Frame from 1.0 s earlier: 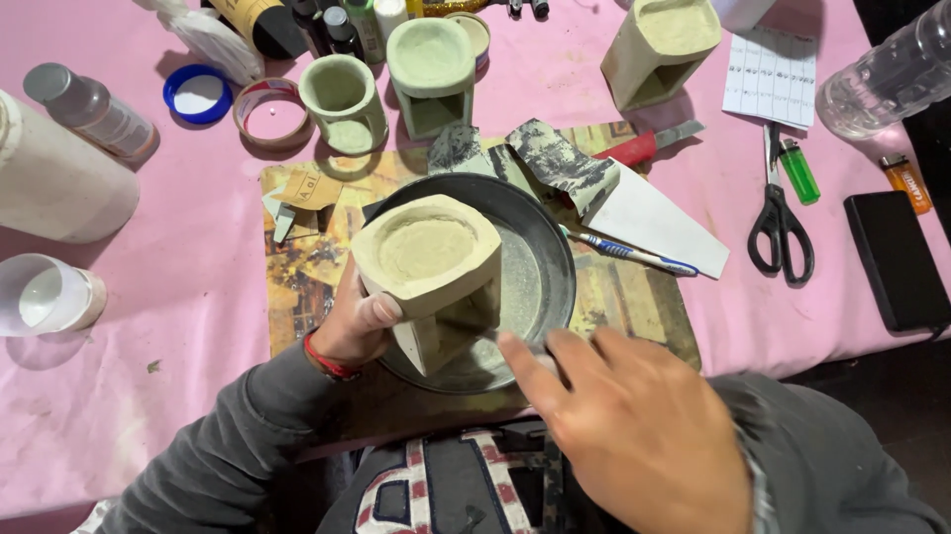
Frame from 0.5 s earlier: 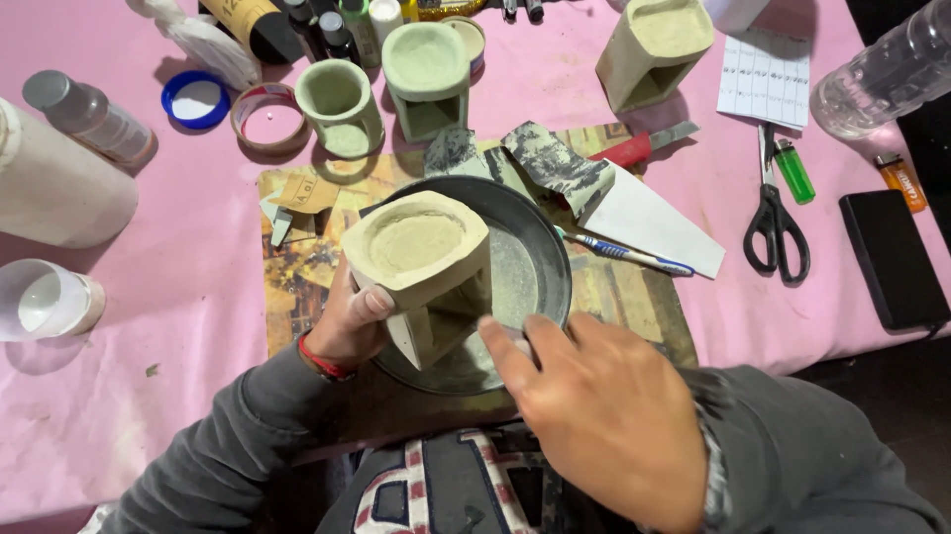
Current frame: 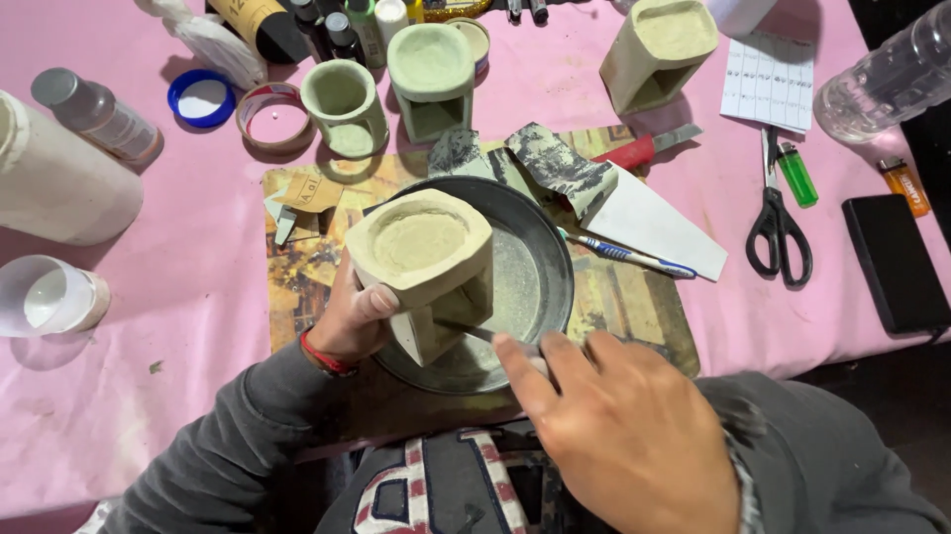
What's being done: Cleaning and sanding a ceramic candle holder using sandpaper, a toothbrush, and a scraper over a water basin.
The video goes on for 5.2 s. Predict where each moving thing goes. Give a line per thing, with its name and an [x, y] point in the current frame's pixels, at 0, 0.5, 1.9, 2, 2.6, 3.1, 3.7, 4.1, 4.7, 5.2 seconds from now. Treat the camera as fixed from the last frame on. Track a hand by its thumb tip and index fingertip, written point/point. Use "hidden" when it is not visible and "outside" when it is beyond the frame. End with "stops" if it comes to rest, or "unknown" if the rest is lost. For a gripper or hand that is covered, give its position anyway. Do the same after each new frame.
beige square ceramic candle holder: [423, 273] [426, 277] [416, 258] [420, 264] [409, 254] [423, 275] [412, 270] [410, 267] [422, 259] [422, 258]
thin metal scraper file: [490, 335] [478, 322] [488, 323] [475, 315] [506, 318] [605, 312] [608, 343] [531, 339] [484, 312] [482, 305]
left hand: [384, 303]/[412, 213] [385, 305]/[413, 215] [375, 281]/[397, 206] [377, 281]/[406, 206] [359, 248]/[403, 190] [340, 242]/[422, 218] [342, 256]/[409, 215] [411, 332]/[399, 204] [440, 326]/[398, 196] [440, 318]/[404, 195]
right hand: [553, 399]/[505, 331] [539, 387]/[503, 323] [554, 388]/[504, 319] [548, 384]/[500, 320] [572, 370]/[513, 309] [619, 324]/[608, 309] [673, 360]/[609, 321] [545, 349]/[538, 325] [488, 323]/[514, 328] [486, 309]/[507, 317]

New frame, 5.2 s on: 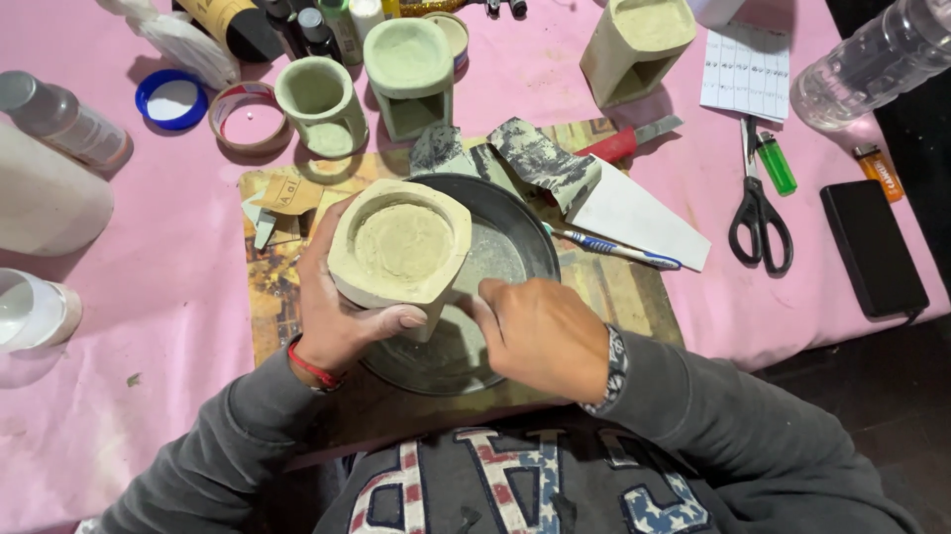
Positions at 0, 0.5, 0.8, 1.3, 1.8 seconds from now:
thin metal scraper file: [465, 303] [464, 297] [452, 314] stops
right hand: [469, 306]/[490, 314] [467, 306]/[484, 315] [455, 320]/[479, 327] [457, 324]/[479, 334] [453, 329]/[478, 338]

